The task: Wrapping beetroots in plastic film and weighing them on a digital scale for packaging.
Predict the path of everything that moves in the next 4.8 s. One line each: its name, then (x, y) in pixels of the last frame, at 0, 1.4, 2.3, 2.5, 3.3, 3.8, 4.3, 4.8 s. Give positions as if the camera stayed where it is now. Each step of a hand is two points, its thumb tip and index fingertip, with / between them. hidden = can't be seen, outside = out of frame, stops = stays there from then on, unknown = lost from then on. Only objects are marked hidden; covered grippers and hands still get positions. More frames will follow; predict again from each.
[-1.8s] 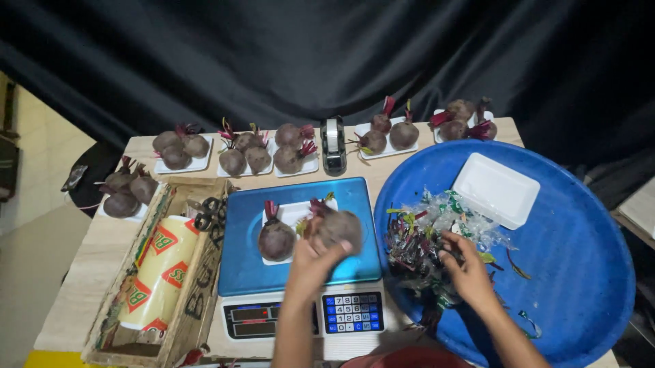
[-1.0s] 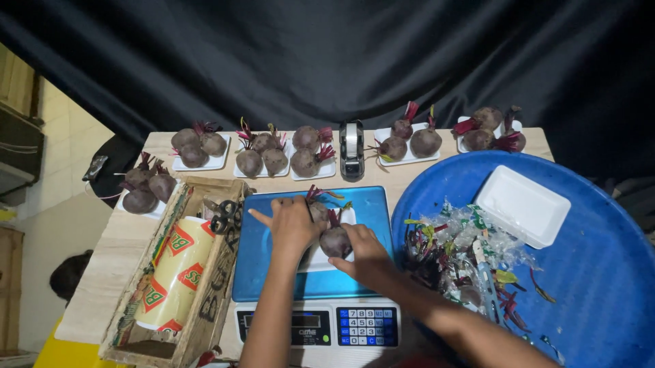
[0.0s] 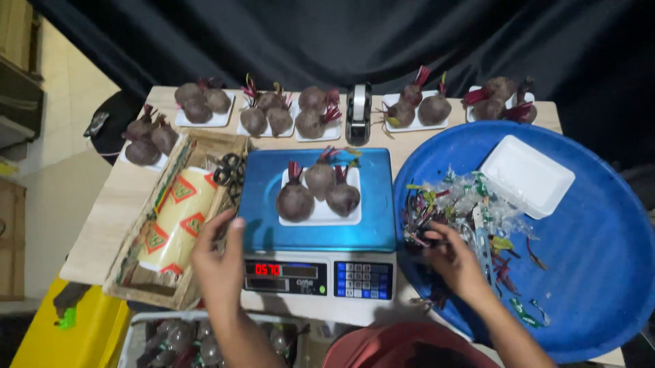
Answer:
large purple beetroot: (295, 202) (295, 202) (300, 205) (297, 201) (311, 216) (311, 216) (309, 209) (308, 211)
left hand: (237, 223)/(233, 213) (216, 343)/(221, 353) (307, 224)/(293, 183) (314, 208)/(282, 196) (323, 187)/(341, 168) (338, 179)/(321, 164) (307, 222)/(310, 185) (310, 231)/(306, 191)
right hand: (426, 254)/(427, 225) (463, 313)/(453, 299) (364, 232)/(371, 194) (348, 223)/(348, 183) (335, 223)/(354, 204) (338, 227)/(353, 205) (342, 231)/(354, 202) (342, 228)/(357, 200)

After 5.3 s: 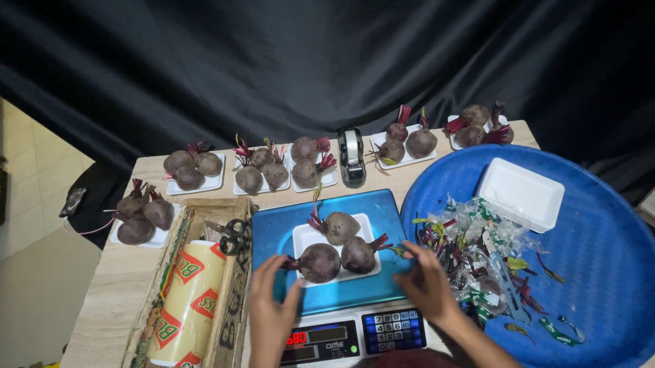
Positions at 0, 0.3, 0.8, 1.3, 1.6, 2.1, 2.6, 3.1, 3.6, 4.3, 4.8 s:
left hand: (301, 281)/(284, 256) (290, 288)/(278, 273) (212, 332)/outside (259, 307)/(254, 322) (296, 294)/(283, 280) (292, 280)/(282, 272) (301, 276)/(296, 268) (301, 258)/(297, 272) (316, 256)/(310, 249) (320, 269)/(318, 255) (306, 270)/(313, 260)
right hand: (395, 276)/(402, 243) (397, 253)/(397, 232) (395, 239)/(405, 243) (411, 269)/(412, 269) (396, 278)/(396, 258) (376, 276)/(381, 254) (381, 269)/(383, 262) (382, 264)/(383, 262) (381, 264)/(381, 256) (382, 266)/(384, 255) (384, 271)/(382, 259)

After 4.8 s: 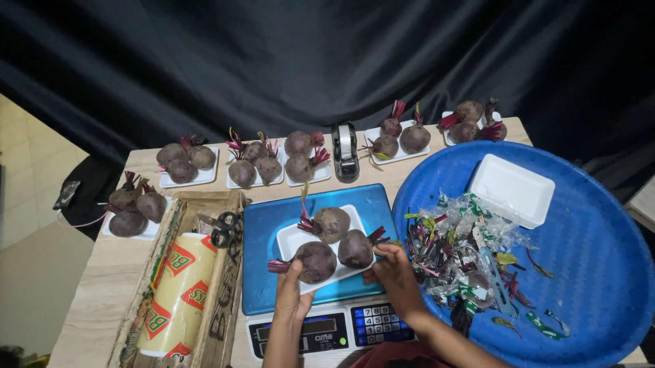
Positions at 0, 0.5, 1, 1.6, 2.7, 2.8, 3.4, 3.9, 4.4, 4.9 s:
pale brown beetroot with long stem: (332, 224) (249, 205) (60, 251) (89, 263) (106, 267) stops
large purple beetroot: (314, 262) (242, 250) (68, 289) (90, 290) (110, 295) stops
small dark beetroot: (355, 249) (277, 219) (97, 248) (115, 258) hidden hidden (129, 263) stops
white foam tray: (325, 248) (253, 231) (72, 273) (96, 288) (108, 290) stops
left hand: (300, 262)/(308, 253) (216, 260)/(228, 239) (35, 302)/(52, 283) (58, 292)/(79, 296) (140, 237)/(129, 244) (145, 213)/(128, 219) (199, 150)/(181, 155) (259, 137)/(240, 133) (325, 141)/(308, 136) (463, 143)/(445, 114)
right hand: (378, 263)/(377, 252) (382, 269)/(377, 254) (381, 270)/(375, 256) (380, 267)/(376, 254) (381, 266)/(374, 259) (380, 268)/(373, 264) (402, 280)/(394, 268) (425, 294)/(415, 284) (438, 303)/(428, 294) (464, 330)/(451, 321)

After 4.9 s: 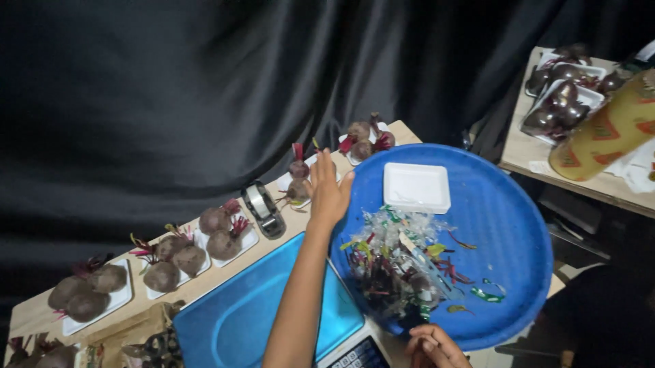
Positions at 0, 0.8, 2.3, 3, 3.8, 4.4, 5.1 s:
white foam tray: (417, 188) (417, 188) (281, 311) stops
round beetroot with dark leafy stalks: (414, 285) (414, 285) hidden (397, 287) (383, 282) (403, 301) (420, 302)
small knife with light blue handle: (422, 263) (422, 263) hidden (420, 259) (427, 266) (438, 256) (456, 274)
strip of green tape: hidden hidden hidden hidden (366, 277) (393, 278) (421, 281)
clear plastic film wrapper: hidden hidden hidden (402, 289) (389, 284) (409, 303) (429, 304)
left hand: (350, 172)/(326, 151) (378, 194)/(377, 191) (320, 320)/(304, 315) (436, 292)/(385, 272) (373, 283)/(374, 281) (382, 292)/(389, 283) (437, 315)/(412, 278)
right hand: (423, 336)/(411, 332) (506, 322)/(495, 322) (420, 301)/(404, 269) (428, 267)/(425, 260) (440, 238)/(435, 227) (440, 266)/(430, 255) (438, 280)/(431, 272)

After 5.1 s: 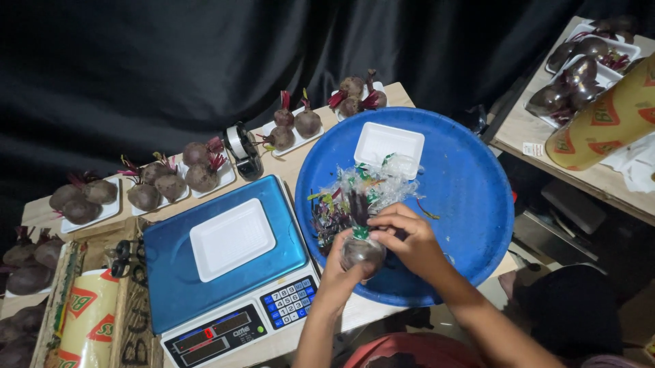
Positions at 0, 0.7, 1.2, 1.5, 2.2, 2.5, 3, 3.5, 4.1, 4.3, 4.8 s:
round beetroot with dark leafy stalks: (362, 255) (362, 250) (352, 259) (349, 262) (347, 266) (348, 267) (347, 269) (351, 274) (362, 292) (345, 272) (318, 269)
small knife with light blue handle: (394, 231) hidden hidden hidden hidden (399, 255) (396, 255) hidden hidden hidden (396, 247)
strip of green tape: (360, 233) (367, 225) (352, 229) (346, 238) (343, 245) (340, 246) (337, 247) (345, 254) (362, 258) (377, 236) (405, 195)
clear plastic film wrapper: (362, 255) (362, 250) (352, 259) (349, 262) (347, 266) (348, 267) (347, 269) (351, 272) (362, 290) (345, 272) (318, 269)
left hand: (369, 265)/(357, 231) (353, 245)/(368, 236) (326, 245)/(366, 242) (325, 242)/(367, 245) (317, 244)/(366, 247) (325, 242)/(359, 244) (323, 241)/(363, 246) (329, 247)/(365, 251) (359, 264)/(355, 280) (336, 247)/(345, 258) (308, 246)/(341, 252)
right hand: (373, 233)/(369, 225) (387, 227)/(390, 230) (377, 235)/(372, 232) (373, 241)/(369, 237) (374, 248)/(368, 245) (369, 251)/(364, 249) (364, 251)/(360, 247) (357, 241)/(359, 246) (359, 250)/(356, 253) (363, 270)/(365, 271) (420, 171)/(418, 168)

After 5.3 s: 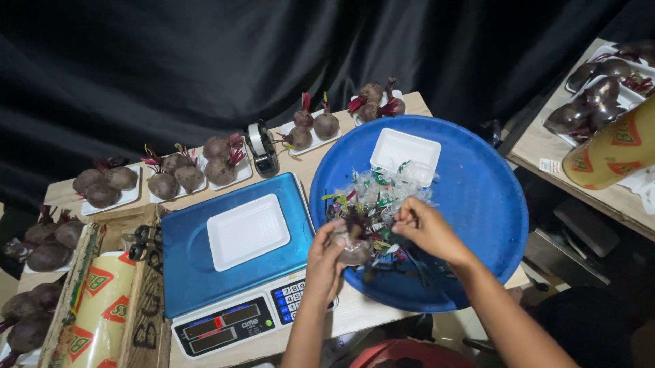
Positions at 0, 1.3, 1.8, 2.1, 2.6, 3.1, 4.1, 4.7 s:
clear plastic film wrapper: (349, 245) (351, 252) (348, 265) (349, 258) (365, 245) (378, 217) (381, 245) (375, 250)
left hand: (346, 237)/(341, 221) (327, 254)/(332, 230) (356, 282)/(349, 221) (363, 270)/(351, 219) (368, 270)/(358, 224) (343, 257)/(359, 224) (376, 258)/(346, 235) (369, 250)/(350, 234)
right hand: (392, 230)/(397, 216) (378, 249)/(370, 243) (388, 241)/(372, 238) (363, 260)/(371, 253) (385, 221)/(393, 225) (410, 197)/(408, 197) (393, 214)/(395, 218) (407, 213)/(390, 211)

